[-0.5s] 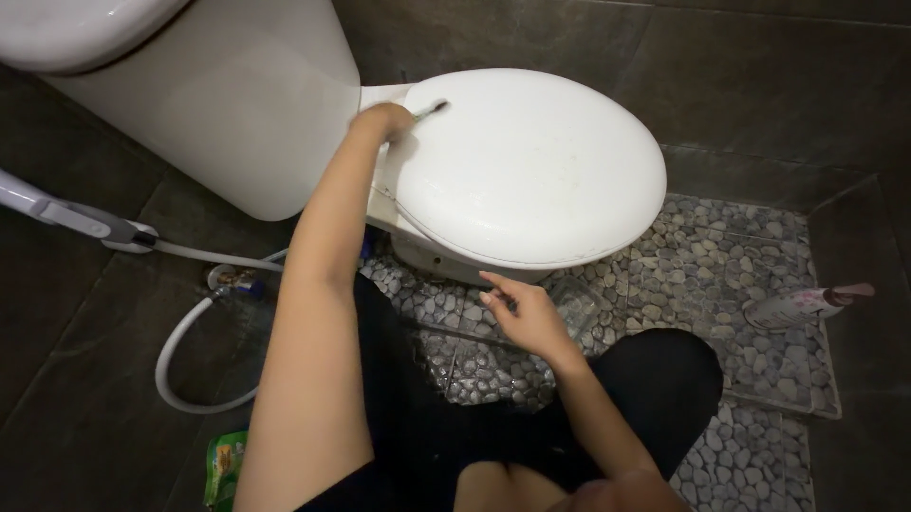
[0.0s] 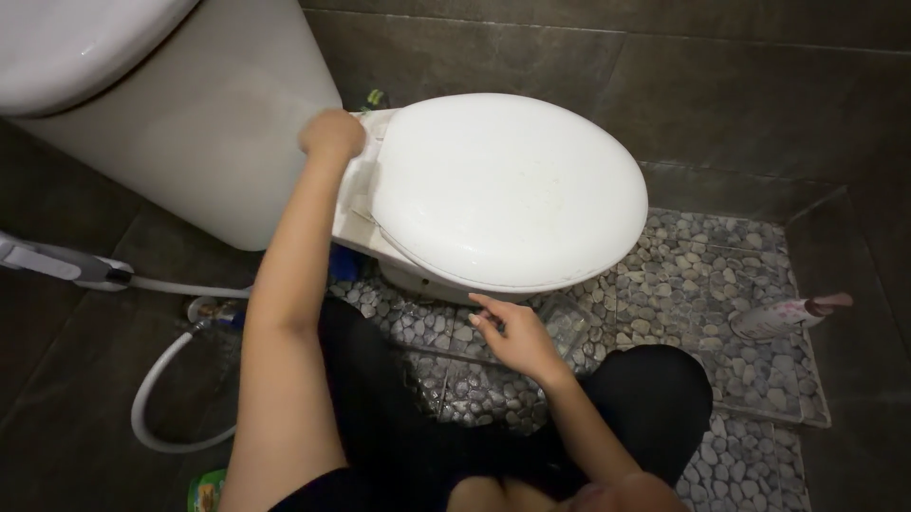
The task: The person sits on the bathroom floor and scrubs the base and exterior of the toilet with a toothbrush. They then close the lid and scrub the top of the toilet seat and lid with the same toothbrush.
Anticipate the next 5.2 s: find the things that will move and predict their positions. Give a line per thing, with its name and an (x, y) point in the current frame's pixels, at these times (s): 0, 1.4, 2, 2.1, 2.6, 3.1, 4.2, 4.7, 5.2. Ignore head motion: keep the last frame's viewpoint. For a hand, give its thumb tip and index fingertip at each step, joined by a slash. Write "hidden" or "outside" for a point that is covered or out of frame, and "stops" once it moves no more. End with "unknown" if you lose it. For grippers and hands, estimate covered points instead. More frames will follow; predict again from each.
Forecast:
green and black toothbrush: (364, 110) (511, 253) (578, 301) (557, 320) (604, 299) (581, 302) (586, 254) (597, 230) (612, 226)
left hand: (360, 133)/(353, 137) (511, 270)/(519, 273) (484, 243)/(487, 237) (482, 241)/(486, 235) (474, 241)/(480, 235) (474, 239)/(478, 236) (468, 233)/(467, 232) (465, 233)/(462, 232) (462, 231)/(459, 232)
right hand: (473, 320)/(471, 295) (503, 298)/(513, 274) (587, 329)/(589, 328) (580, 338)/(581, 330) (580, 333)/(586, 321) (593, 320)/(597, 308) (598, 286)/(599, 270) (620, 256)/(623, 244) (618, 250)/(621, 232)

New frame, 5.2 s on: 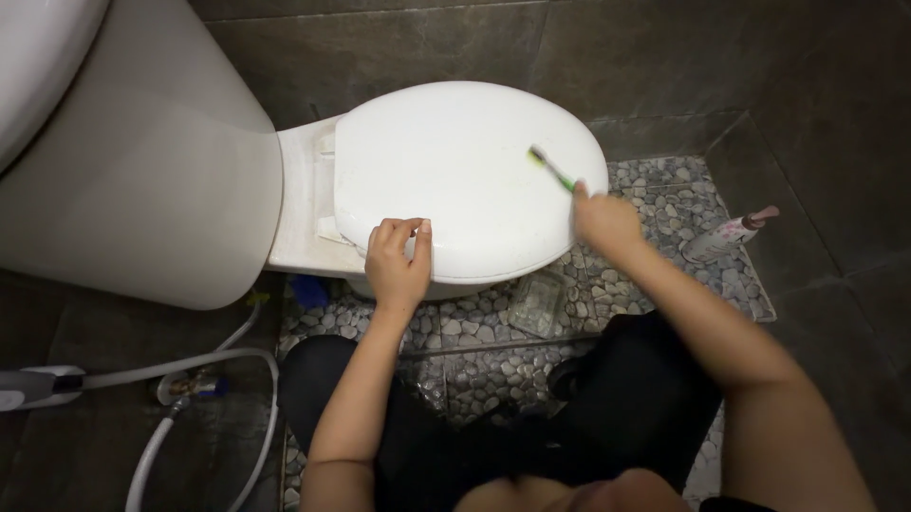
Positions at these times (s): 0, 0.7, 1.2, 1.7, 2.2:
green and black toothbrush: (565, 182) (552, 199) (541, 187) (548, 181) (562, 172)
left hand: (428, 225)/(424, 227) (428, 228)/(425, 226) (462, 234)/(455, 219) (655, 260)/(650, 198) (532, 228)/(519, 188)
right hand: (577, 203)/(574, 185) (569, 215)/(570, 193) (546, 218)/(560, 188) (536, 214)/(544, 189) (556, 206)/(574, 189)

